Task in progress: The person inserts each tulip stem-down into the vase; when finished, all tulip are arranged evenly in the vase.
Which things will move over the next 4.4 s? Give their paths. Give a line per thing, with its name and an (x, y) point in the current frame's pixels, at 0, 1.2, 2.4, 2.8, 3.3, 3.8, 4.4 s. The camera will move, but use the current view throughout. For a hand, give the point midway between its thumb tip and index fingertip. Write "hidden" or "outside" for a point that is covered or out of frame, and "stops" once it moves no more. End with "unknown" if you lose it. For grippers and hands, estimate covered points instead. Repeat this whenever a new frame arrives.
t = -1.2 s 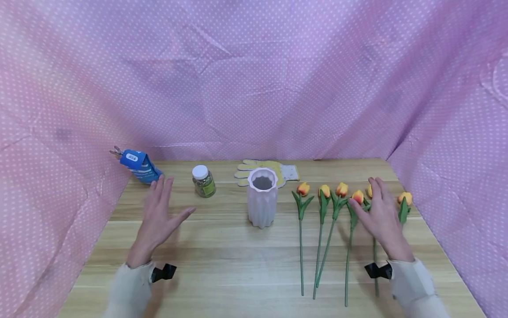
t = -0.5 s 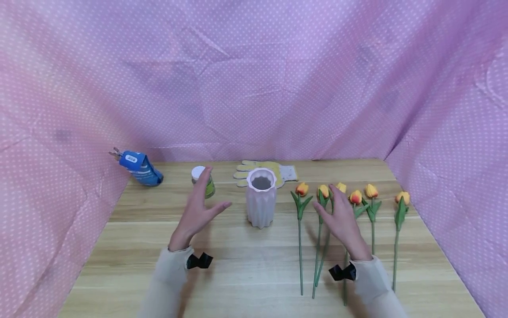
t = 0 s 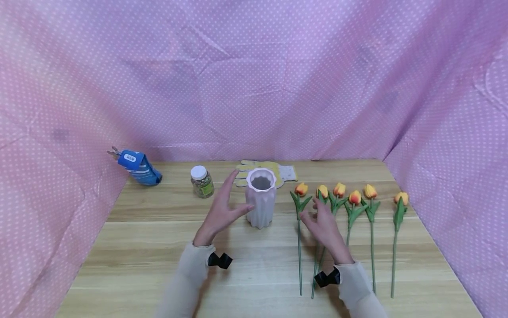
yellow-orange artificial tulip: (298, 225) (299, 224) (299, 224) (298, 224) (297, 220) (302, 212) (316, 196)
left hand: (244, 187) (259, 191) stops
right hand: (308, 206) (296, 229) (296, 226) (295, 224) (294, 219) (300, 211) (316, 195)

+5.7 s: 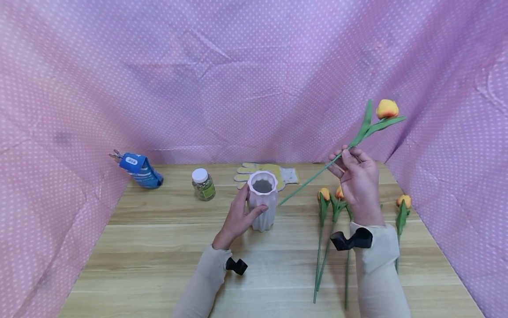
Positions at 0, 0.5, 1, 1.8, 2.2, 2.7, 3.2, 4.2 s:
yellow-orange artificial tulip: (345, 151) (342, 143) (320, 147) (297, 150) (287, 153) (273, 159) (259, 166) (255, 179)
right hand: (345, 150) (339, 140) (318, 144) (293, 150) (282, 152) (268, 159) (255, 170) (252, 174)

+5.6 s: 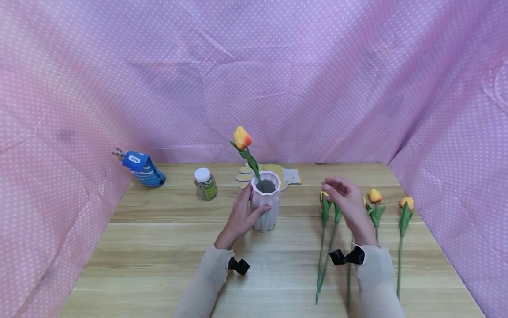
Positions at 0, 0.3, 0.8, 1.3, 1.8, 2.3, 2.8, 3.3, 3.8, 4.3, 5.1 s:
right hand: (323, 184) (326, 197) (322, 212) (321, 219) (324, 222) (325, 228) (322, 238) (320, 238) (321, 236) (323, 234) (324, 226)

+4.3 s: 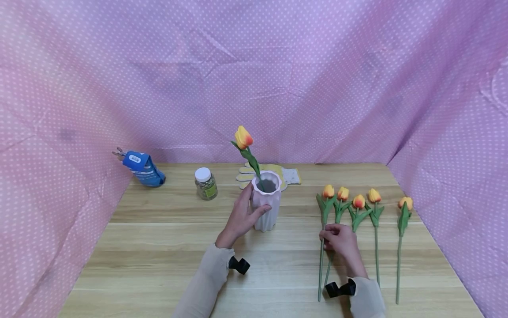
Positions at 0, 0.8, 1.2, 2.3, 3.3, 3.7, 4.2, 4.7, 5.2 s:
yellow-orange artificial tulip: (323, 231) (324, 228) (326, 226) (339, 212) (352, 201) (355, 194) (357, 185) (352, 176) (346, 167)
right hand: (322, 234) (324, 226) (328, 222) (343, 210) (357, 199) (360, 193) (362, 184) (357, 175) (349, 164)

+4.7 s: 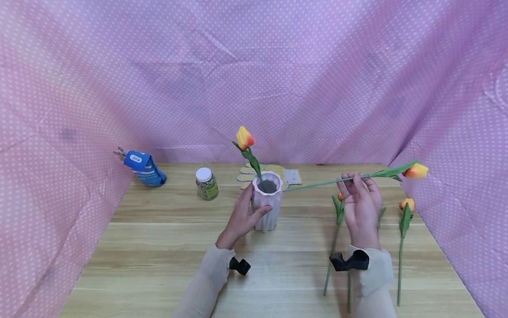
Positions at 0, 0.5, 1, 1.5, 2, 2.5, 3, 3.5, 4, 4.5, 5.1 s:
yellow-orange artificial tulip: (354, 178) (348, 168) (342, 163) (336, 162) (327, 158) (316, 156) (303, 155) (290, 156) (278, 160) (268, 168) (267, 173)
right hand: (358, 176) (351, 165) (343, 160) (337, 158) (327, 155) (315, 153) (302, 151) (286, 154) (274, 161) (265, 169) (264, 172)

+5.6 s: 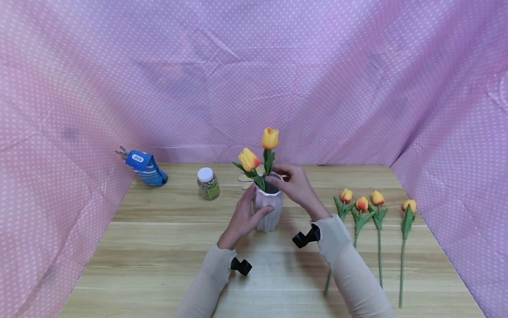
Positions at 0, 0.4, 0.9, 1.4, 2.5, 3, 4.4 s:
right hand: (264, 173) (273, 170) (300, 166) (324, 173) (346, 212) (345, 222) (339, 233)

